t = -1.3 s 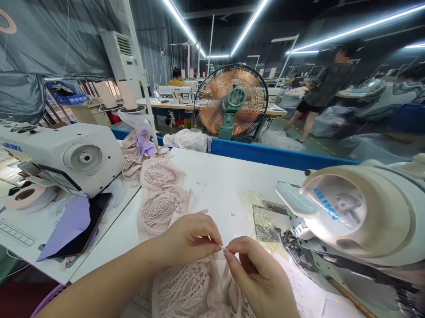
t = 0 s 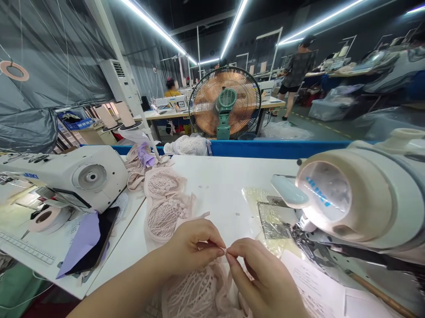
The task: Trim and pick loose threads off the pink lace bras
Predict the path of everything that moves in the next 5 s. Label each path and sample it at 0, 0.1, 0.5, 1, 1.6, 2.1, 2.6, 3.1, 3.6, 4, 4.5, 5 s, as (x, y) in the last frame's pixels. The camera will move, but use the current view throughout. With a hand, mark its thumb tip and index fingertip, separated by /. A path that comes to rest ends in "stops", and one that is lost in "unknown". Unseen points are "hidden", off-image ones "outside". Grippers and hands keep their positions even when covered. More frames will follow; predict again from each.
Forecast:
pink lace bra: (209, 294) (210, 295) (209, 293) (209, 294) (210, 295) (211, 294) (213, 297) (216, 299) (217, 299) stops
left hand: (224, 250)/(226, 254) (224, 251)/(226, 254) (224, 251)/(226, 253) (224, 250)/(227, 252) (225, 254)/(228, 253) (226, 254)/(229, 253) (227, 255)/(229, 257) (226, 257)/(229, 258) (228, 258)/(230, 259) (227, 260)/(229, 261) (229, 260)/(230, 262) (224, 255)/(225, 259)

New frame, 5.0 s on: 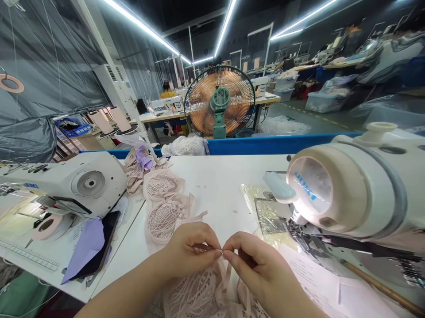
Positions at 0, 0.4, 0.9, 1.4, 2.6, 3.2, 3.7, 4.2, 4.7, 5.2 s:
right hand: (228, 250)/(225, 260) (230, 252)/(229, 259) (232, 252)/(231, 262) (232, 253)/(231, 263) (233, 257)/(230, 263) (227, 256)/(230, 264) (226, 254)/(228, 264) (224, 251)/(228, 262) (226, 254)/(231, 264) (234, 239)/(230, 238)

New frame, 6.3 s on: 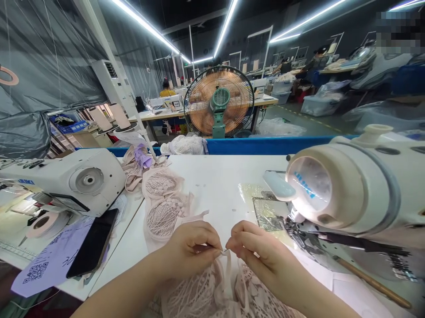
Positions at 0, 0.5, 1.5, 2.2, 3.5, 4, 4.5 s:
pink lace bra: (224, 293) (225, 295) (223, 296) (215, 290) (220, 293) (223, 283) (223, 295)
left hand: (218, 251)/(222, 257) (219, 252)/(224, 258) (223, 255)/(221, 259) (215, 245)/(219, 250) (201, 230)/(205, 237) (195, 220)/(198, 224) (204, 226)/(204, 230)
right hand: (240, 244)/(229, 253) (240, 244)/(230, 255) (238, 247)/(227, 255) (231, 245)/(222, 247) unknown

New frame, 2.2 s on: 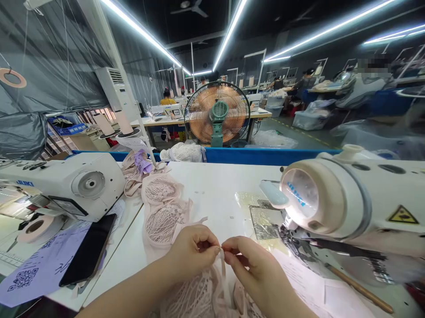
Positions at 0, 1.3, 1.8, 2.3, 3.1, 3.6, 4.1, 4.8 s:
pink lace bra: (216, 294) (221, 297) (223, 288) (223, 300) (231, 312) (233, 317) (222, 304) (232, 312)
thin metal needle: hidden hidden hidden hidden (327, 229) hidden (223, 190) (211, 210)
left hand: (216, 250)/(219, 255) (203, 235)/(206, 242) (196, 226)/(199, 230) (204, 232)/(205, 235) (208, 233)/(208, 235) (214, 251)/(217, 260) (208, 238)/(210, 243) (216, 265)/(220, 269)

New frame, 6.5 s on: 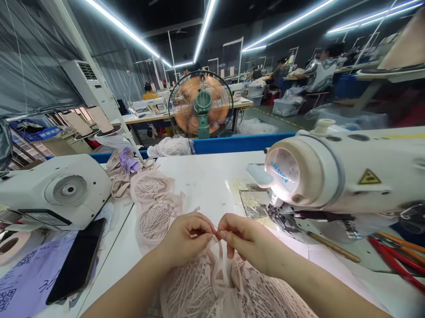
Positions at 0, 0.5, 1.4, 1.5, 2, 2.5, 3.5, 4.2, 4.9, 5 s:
pink lace bra: (224, 285) (224, 277) (225, 279) (225, 278) (215, 276) (214, 275) (212, 277) (212, 268) stops
thin metal needle: hidden (222, 217) (230, 212) (230, 214) (212, 231) (212, 230) (212, 231) hidden hidden hidden
left hand: (210, 236)/(215, 241) (208, 230)/(212, 234) (207, 225)/(209, 228) (206, 225)/(209, 228) (205, 226)/(208, 230) stops
right hand: (221, 232)/(221, 239) (229, 221)/(230, 228) (238, 217)/(237, 225) (237, 218)/(237, 226) (220, 236)/(220, 246) (219, 234)/(220, 246) (220, 236)/(221, 248) (222, 237)/(222, 250) stops

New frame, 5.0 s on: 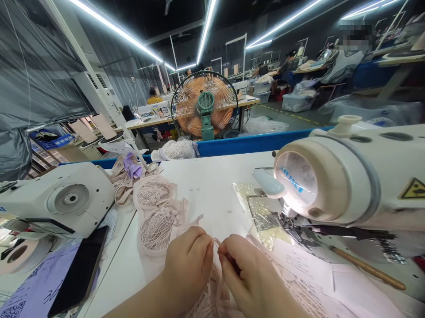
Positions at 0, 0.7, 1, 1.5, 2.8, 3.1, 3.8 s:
pink lace bra: (216, 296) (216, 293) (217, 295) (217, 295) (217, 294) (217, 296) (209, 311)
left hand: (207, 243)/(213, 247) (207, 241)/(214, 243) (208, 242)/(216, 242) (208, 241)/(216, 241) (209, 243)/(217, 243) (212, 248)/(221, 248) (206, 249)/(213, 256)
right hand: (224, 253)/(228, 271) (220, 251)/(226, 263) (221, 251)/(227, 265) (225, 250)/(224, 258) (227, 250)/(223, 253) (227, 249)/(227, 257) (216, 257)/(229, 278)

